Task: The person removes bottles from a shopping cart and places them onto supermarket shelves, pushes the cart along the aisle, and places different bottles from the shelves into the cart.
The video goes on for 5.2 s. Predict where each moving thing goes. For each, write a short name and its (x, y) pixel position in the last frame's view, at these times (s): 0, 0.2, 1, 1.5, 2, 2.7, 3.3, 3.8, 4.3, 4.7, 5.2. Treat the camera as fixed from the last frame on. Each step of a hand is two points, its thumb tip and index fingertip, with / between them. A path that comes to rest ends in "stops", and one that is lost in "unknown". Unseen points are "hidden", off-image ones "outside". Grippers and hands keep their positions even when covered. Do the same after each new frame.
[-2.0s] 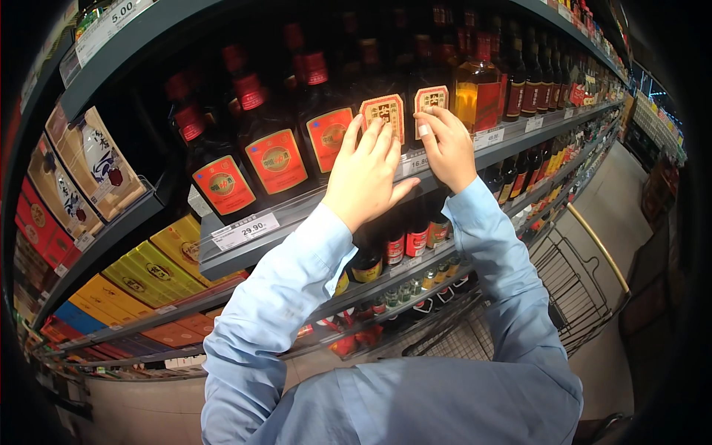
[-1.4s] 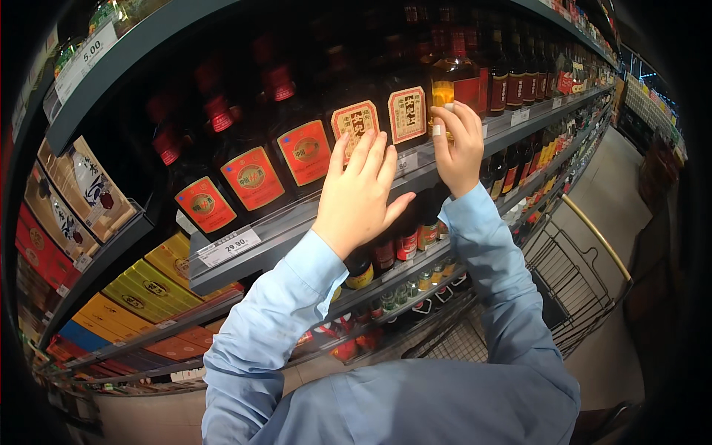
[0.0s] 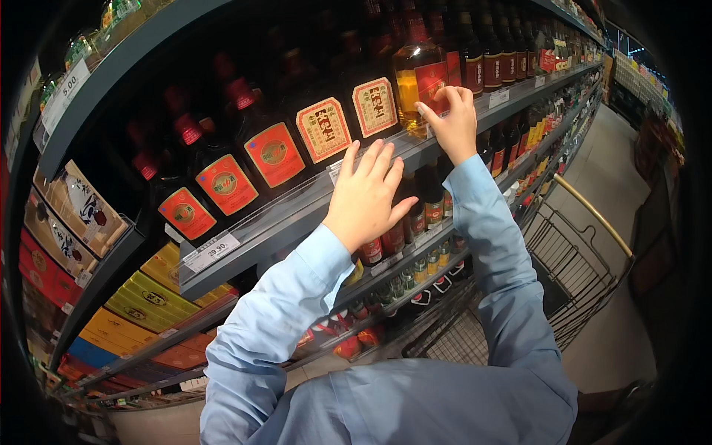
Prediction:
metal shopping cart with yellow handle: (540, 278) (540, 278) (540, 278) (540, 278) (540, 278) (550, 298) (601, 260) (601, 216) (600, 188) (598, 162) (598, 162)
amber liquor bottle with red label and cap: hidden hidden (509, 291) (509, 291) (509, 291) (509, 291) (509, 291) (509, 291) (509, 291) (557, 235) (551, 239)
right hand: (419, 102)/(439, 97) (418, 103)/(438, 99) (380, 351)/(382, 350) (374, 441)/(371, 435) (453, 416)/(449, 412) (536, 357)/(535, 354) (541, 352)/(541, 348) (550, 319)/(549, 322) (554, 311)/(552, 316) (563, 225)/(566, 227) (556, 226)/(559, 227)

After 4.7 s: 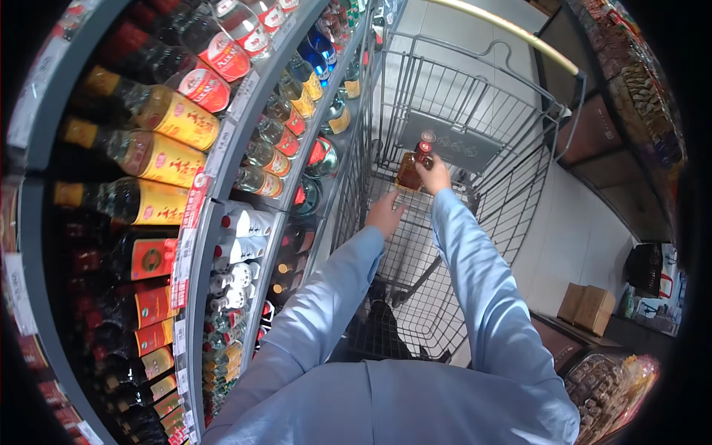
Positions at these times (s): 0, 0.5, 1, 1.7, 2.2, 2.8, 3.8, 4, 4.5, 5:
amber liquor bottle with red label and cap: (413, 169) (405, 173) (424, 222) (234, 379) (89, 407) hidden (71, 398) (69, 396) (70, 397) (72, 400)
left hand: (402, 208)/(395, 192) (399, 218)/(385, 201) (416, 246)/(404, 196) (219, 417)/(148, 409) unknown
right hand: (414, 163)/(426, 155) (401, 164)/(410, 160) (430, 202)/(435, 202) unknown

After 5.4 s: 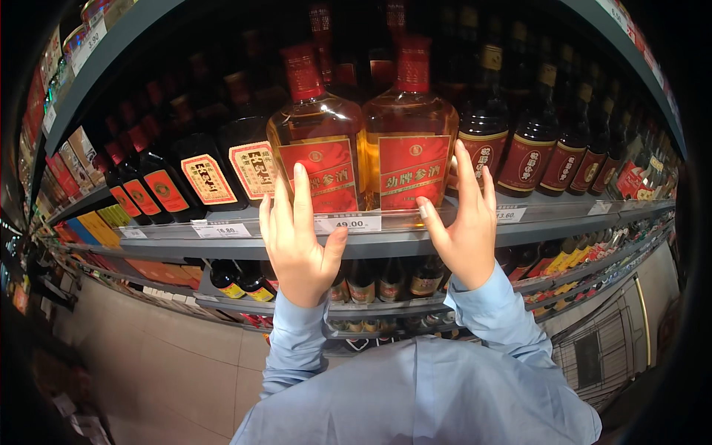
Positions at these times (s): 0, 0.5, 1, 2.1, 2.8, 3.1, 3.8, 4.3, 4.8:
metal shopping cart with yellow handle: (595, 350) (595, 350) (595, 350) (595, 350) (595, 350) (595, 350) (583, 366) (581, 377) (588, 371)
left hand: (348, 222)/(298, 167) (349, 222)/(302, 168) (401, 247)/(375, 200) (413, 258)/(404, 219) (421, 285)/(428, 275) (462, 310)/(466, 303) (504, 390)/(516, 380) (495, 401)/(486, 395) (507, 398)/(495, 387)
right hand: (427, 198)/(463, 143) (427, 197)/(463, 141) (429, 236)/(429, 200) (421, 249)/(428, 209) (447, 263)/(458, 240) (486, 299)/(503, 280) (512, 417)/(529, 412) (484, 443)/outside (496, 434)/(497, 440)

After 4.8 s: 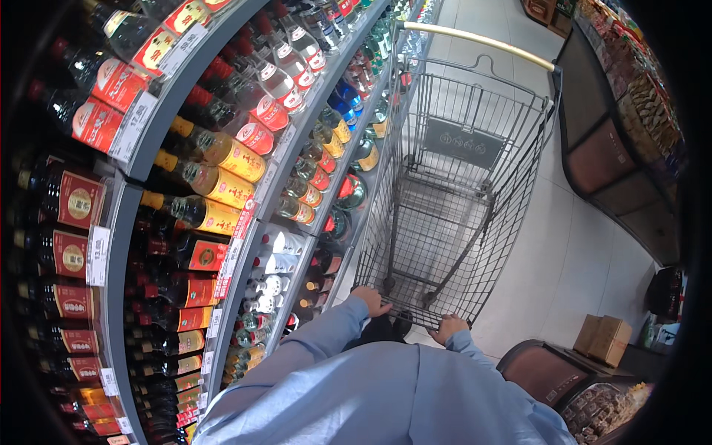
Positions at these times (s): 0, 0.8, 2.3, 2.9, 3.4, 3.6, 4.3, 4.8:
metal shopping cart with yellow handle: (447, 195) (464, 137) (475, 41) (477, 25) (482, 11) (483, 7) outside outside
left hand: (391, 303)/(372, 302) (416, 230)/(400, 232) (466, 88)/(446, 92) (474, 59)/(457, 64) (479, 37)/(464, 41) (478, 31)/(464, 34) (481, 15)/(470, 18) (482, 5)/(472, 8)
right hand: (429, 329)/(443, 325) (454, 257)/(466, 258) (490, 102)/(499, 107) (494, 74)/(502, 79) (497, 51)/(503, 56) (495, 42)/(502, 47) (497, 25)/(502, 28) (496, 14)/(501, 17)

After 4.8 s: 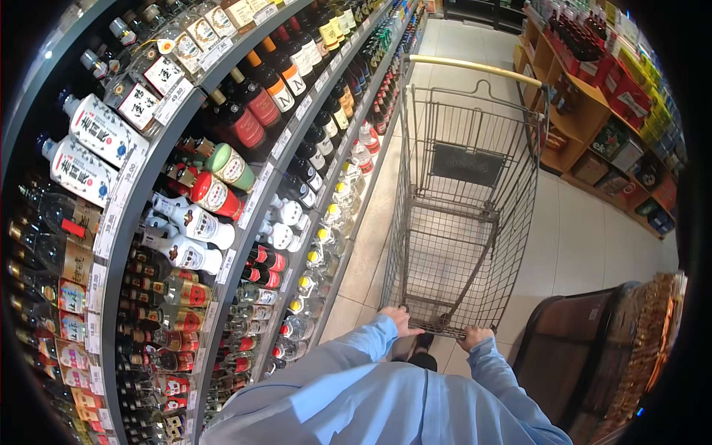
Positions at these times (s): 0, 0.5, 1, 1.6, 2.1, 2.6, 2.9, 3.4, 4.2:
metal shopping cart with yellow handle: (458, 211) (460, 152) (456, 115) (452, 96) (449, 90) (444, 78) (450, 86) stops
left hand: (422, 330)/(401, 317) (438, 238)/(413, 233) (425, 180)/(415, 163) (410, 157)/(416, 139) (411, 138)/(413, 135) (412, 121)/(411, 122) (371, 3)/outside outside outside
right hand: (456, 334)/(469, 330) (469, 252)/(480, 250) (467, 194)/(473, 183) (458, 162)/(469, 158) (452, 147)/(458, 155) (435, 80)/(434, 82) outside outside outside

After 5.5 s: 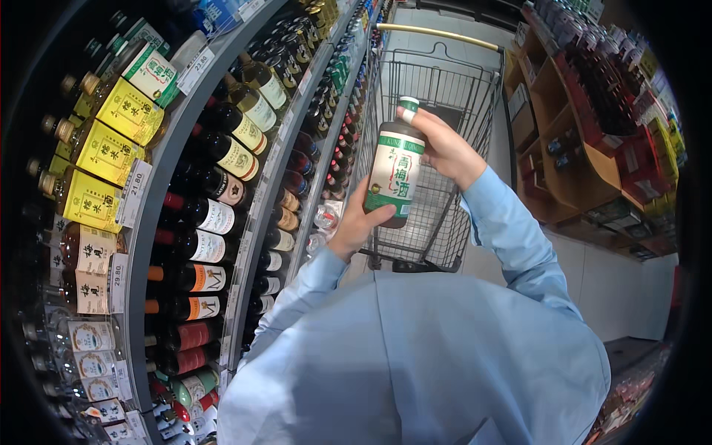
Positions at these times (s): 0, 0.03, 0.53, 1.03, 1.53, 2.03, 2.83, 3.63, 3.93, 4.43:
plum wine bottle with green and white label: (396, 169) (399, 174) (405, 220) (400, 175) (393, 152) (391, 147) (389, 144) (389, 144) (389, 144) hidden
left hand: (395, 204)/(385, 166) (395, 210)/(388, 174) (395, 229)/(403, 233) (405, 191)/(397, 181) (397, 159)/(395, 155) (397, 158)/(388, 154) (398, 182)/(394, 180) (279, 299)/(273, 279) (254, 317)/(238, 293) (128, 198)/(126, 165)
right hand: (404, 103)/(397, 110) (408, 112)/(401, 119) (418, 184)/(407, 194) (397, 160)/(399, 155) (391, 148)/(393, 140) (391, 144)/(392, 138) (405, 167)/(404, 165) (280, 291)/(267, 283) (246, 299)/(227, 288) (57, 118)/(56, 89)

